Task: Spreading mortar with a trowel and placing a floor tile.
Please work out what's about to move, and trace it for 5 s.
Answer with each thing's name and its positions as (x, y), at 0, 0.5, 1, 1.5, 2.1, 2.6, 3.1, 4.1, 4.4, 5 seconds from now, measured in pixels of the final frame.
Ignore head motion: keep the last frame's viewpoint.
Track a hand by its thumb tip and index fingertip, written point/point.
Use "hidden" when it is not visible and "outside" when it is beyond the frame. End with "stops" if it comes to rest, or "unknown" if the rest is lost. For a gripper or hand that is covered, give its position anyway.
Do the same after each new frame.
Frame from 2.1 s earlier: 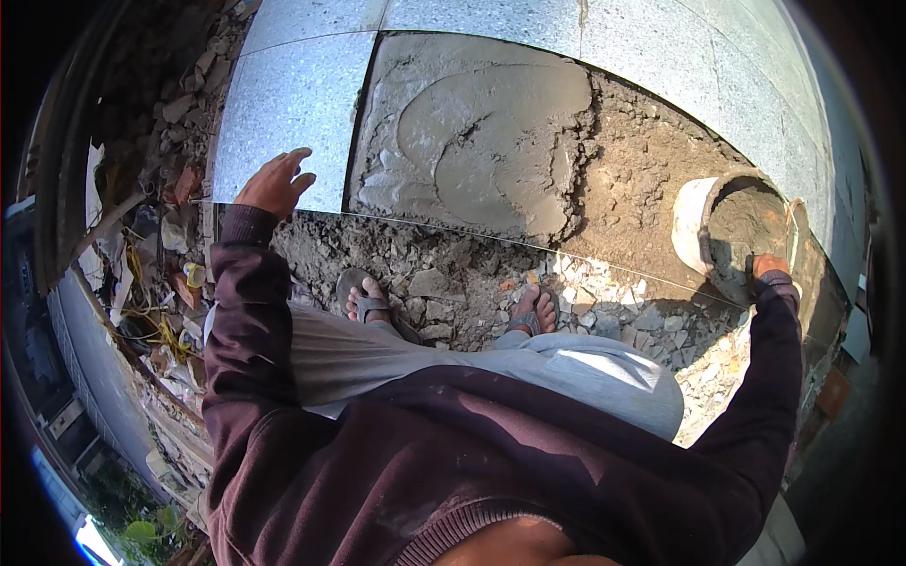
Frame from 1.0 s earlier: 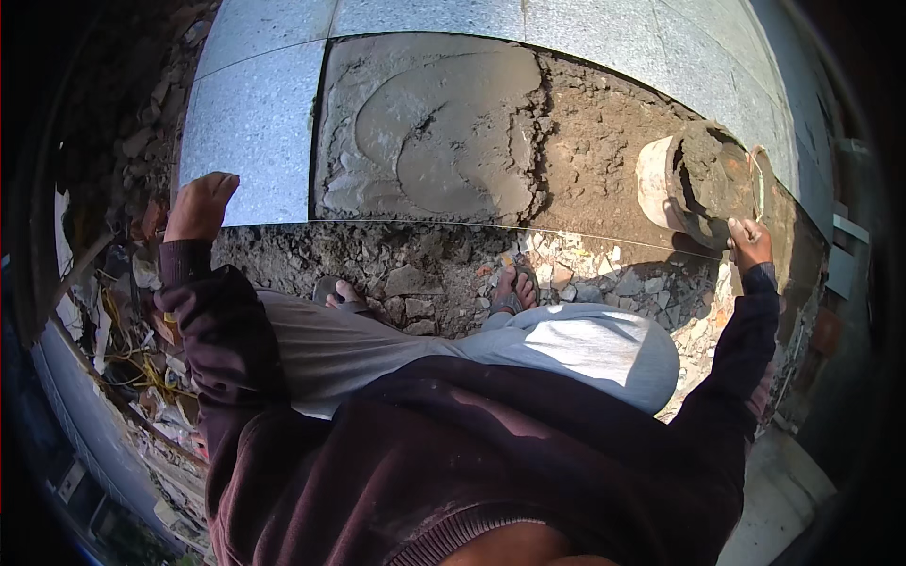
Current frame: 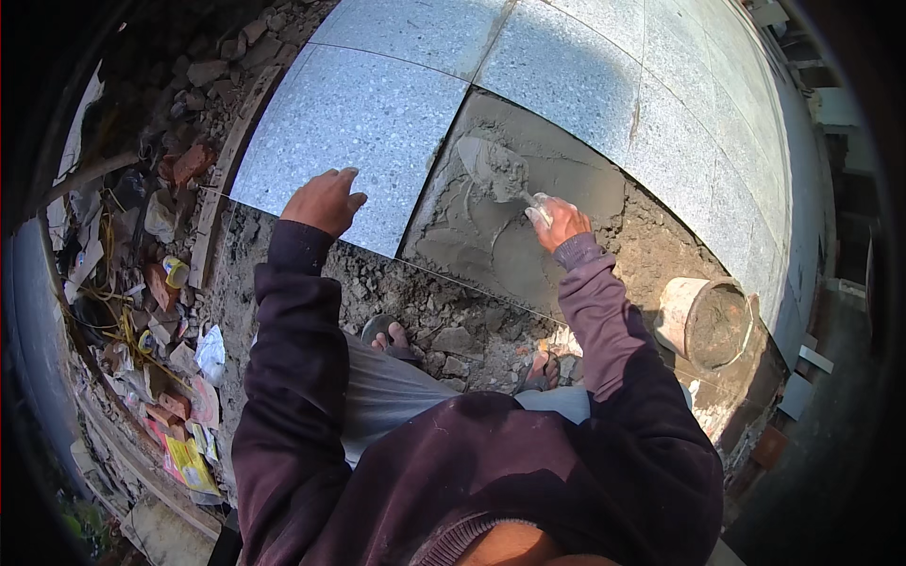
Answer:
metal trowel with wooden handle: (505, 175) (510, 133) (508, 126) (464, 226) (463, 244) (464, 250) (499, 272) (734, 321) (709, 333) (691, 338)
left hand: (359, 196)/(350, 172) (365, 195)/(363, 168) (397, 196)/(392, 174) (402, 184)/(404, 152) (399, 190)/(401, 155) (405, 191)/(407, 158) (433, 196)/(443, 162) (397, 185)/(406, 153) (376, 197)/(381, 166) (433, 190)/(437, 160)
right hand: (535, 208)/(539, 199) (533, 154)/(541, 145) (528, 131)/(537, 146) (490, 243)/(499, 244) (501, 263)/(506, 249) (505, 270)/(508, 259) (533, 287)/(537, 272) (744, 350)/(746, 340) (722, 344)/(721, 345) (698, 346)/(702, 345)

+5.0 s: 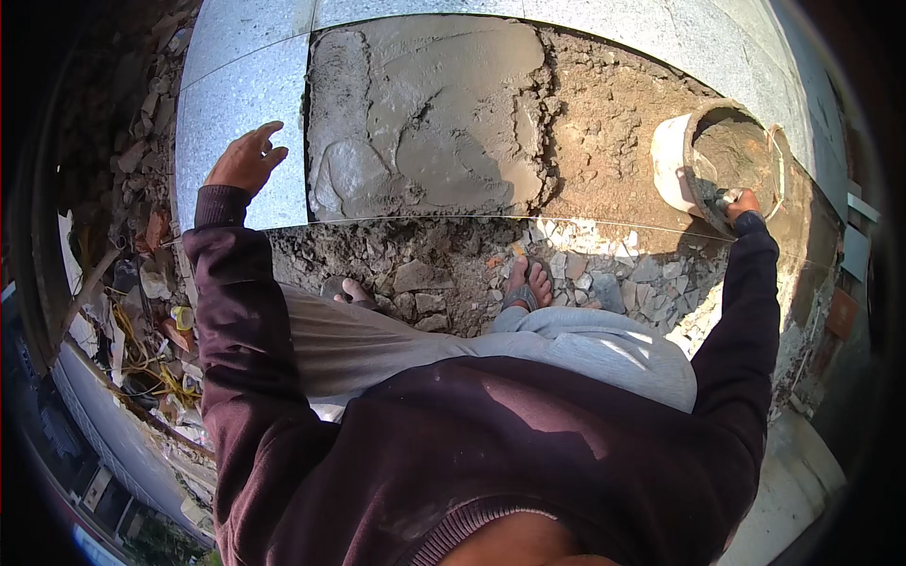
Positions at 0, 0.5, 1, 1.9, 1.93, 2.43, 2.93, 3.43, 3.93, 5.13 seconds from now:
metal trowel with wooden handle: (712, 192) (721, 185) (519, 162) (539, 166) (552, 163) (640, 173) (709, 188) (714, 160) (560, 58) (603, 46)
left hand: (282, 153)/(278, 124) (277, 150)/(275, 120) (282, 146)/(276, 118) (273, 168)/(268, 136) (275, 167)/(270, 135) (247, 176)/(235, 180) (273, 157)/(268, 132) (292, 149)/(286, 123) (278, 174)/(272, 143) (303, 165)/(302, 128)
right hand: (724, 202)/(729, 200) (732, 213)/(733, 215) (576, 202)/(577, 184) (577, 197)/(579, 179) (590, 200)/(593, 183) (742, 187)/(741, 189) (729, 205)/(736, 197) (733, 202)/(728, 189) (563, 96)/(573, 88) (597, 96)/(609, 96)

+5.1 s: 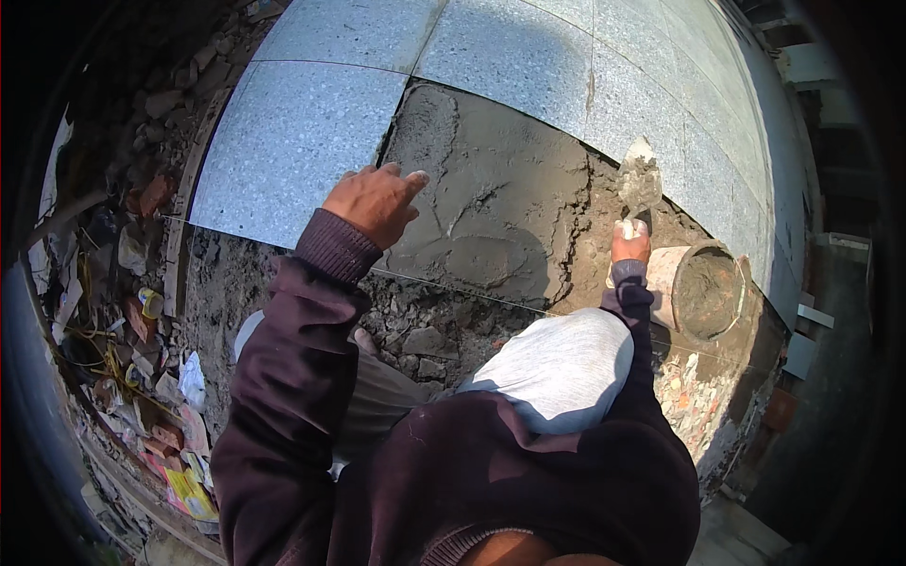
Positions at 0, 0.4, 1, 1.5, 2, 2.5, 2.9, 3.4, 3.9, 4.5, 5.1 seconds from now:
metal trowel with wooden handle: (638, 185) (534, 141) (514, 117) (643, 235) (591, 411) (501, 545) (467, 515) (538, 534) (602, 325) (476, 205) (559, 158)
left hand: (410, 212)/(420, 175) (406, 217)/(408, 185) (390, 213)/(397, 178) (426, 194)/(418, 187) (449, 193)/(428, 185) (483, 165)/(482, 150) (496, 169)/(502, 154) (483, 175)/(491, 163) (436, 115)/(427, 97) (415, 109)/(413, 64) (403, 77)/(402, 39)
right hand: (621, 224)/(629, 225) (544, 184)/(557, 170) (542, 150)/(543, 145) (620, 274)/(636, 269) (562, 431)/(568, 432) (482, 562)/(478, 562) (457, 519)/(452, 520) (516, 555)/(510, 554) (605, 369)/(610, 359) (517, 222)/(524, 209) (581, 193)/(595, 185)

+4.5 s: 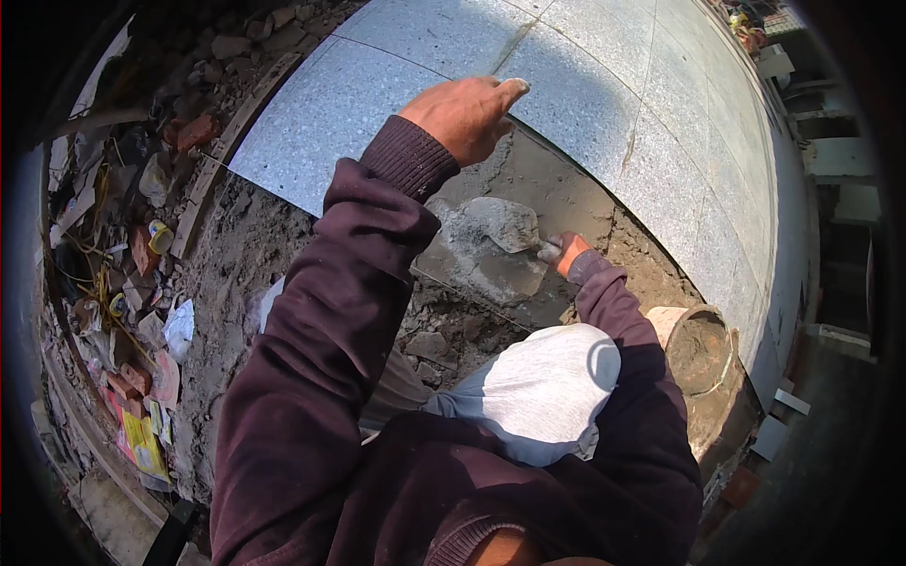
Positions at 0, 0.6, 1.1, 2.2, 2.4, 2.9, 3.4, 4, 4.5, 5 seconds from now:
metal trowel with wooden handle: (510, 228) (594, 203) (562, 556) (435, 531) (451, 538) (521, 555) (601, 339) (611, 241) (546, 166) (474, 209)
left hand: (506, 123)/(514, 85) (499, 93)/(506, 60) (556, 183)/(561, 174) (534, 176)/(552, 151) (541, 178)/(559, 153) (564, 184)/(589, 157) (569, 167)/(597, 133) (505, 66)/outside (442, 29)/outside (402, 19)/outside
right hand: (543, 251)/(551, 242) (606, 238)/(619, 234) outside (423, 531)/(413, 535) (432, 548)/(421, 545) outside (600, 380)/(603, 380) (611, 267)/(619, 269) (557, 192)/(568, 192) (505, 221)/(515, 204)

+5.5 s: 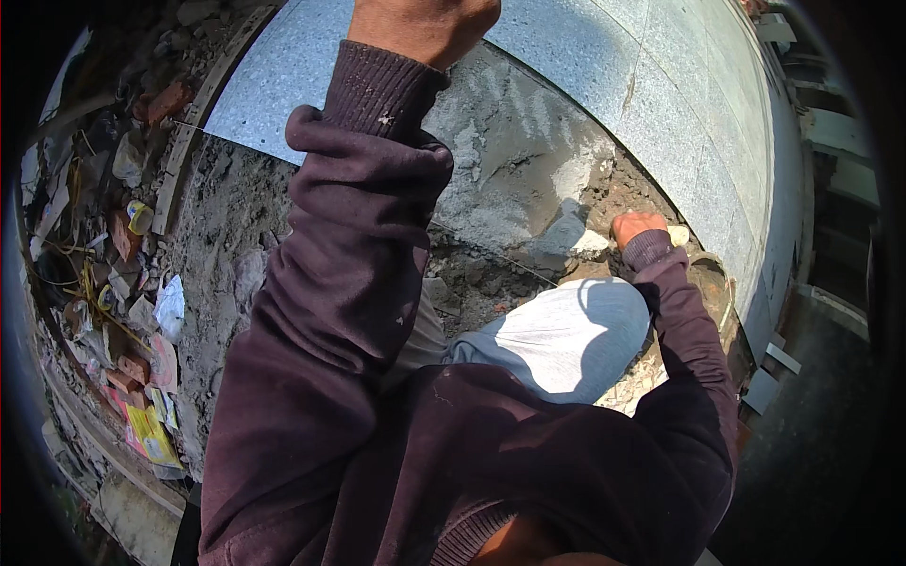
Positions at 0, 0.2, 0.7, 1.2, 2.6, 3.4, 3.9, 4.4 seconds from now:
metal trowel with wooden handle: (583, 231) (589, 191) (503, 54) (504, 60) (502, 76) (505, 78) (481, 163) (528, 206)
right hand: (619, 233)/(625, 231) (631, 217)/(634, 219) (542, 82)/(549, 75) (535, 85)/(538, 84) (534, 85)/(542, 86) (523, 87)/(527, 105) (508, 173)/(507, 195) (551, 236)/(559, 237)

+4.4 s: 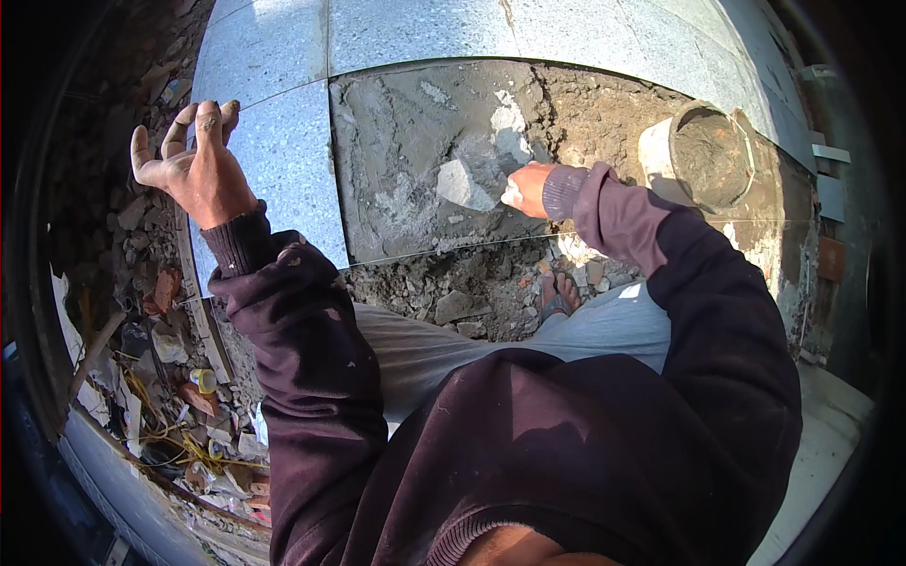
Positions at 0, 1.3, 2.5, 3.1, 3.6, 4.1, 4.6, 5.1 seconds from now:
metal trowel with wooden handle: (474, 188) (541, 168) (565, 198) (636, 221) (660, 317) (647, 341) hidden hidden
left hand: (216, 105)/(149, 134) (301, 66)/(203, 55) (353, 73)/(269, 44) (356, 105)/(355, 98) (413, 135)/(414, 112) (448, 154)/(432, 159) (510, 207)/(495, 214) unknown
right hand: (512, 201)/(523, 194) (564, 199)/(567, 182) (605, 217)/(595, 204) (639, 268)/(649, 255) (645, 337)/(655, 339) (638, 339)/(640, 345) (698, 266)/(700, 249) unknown

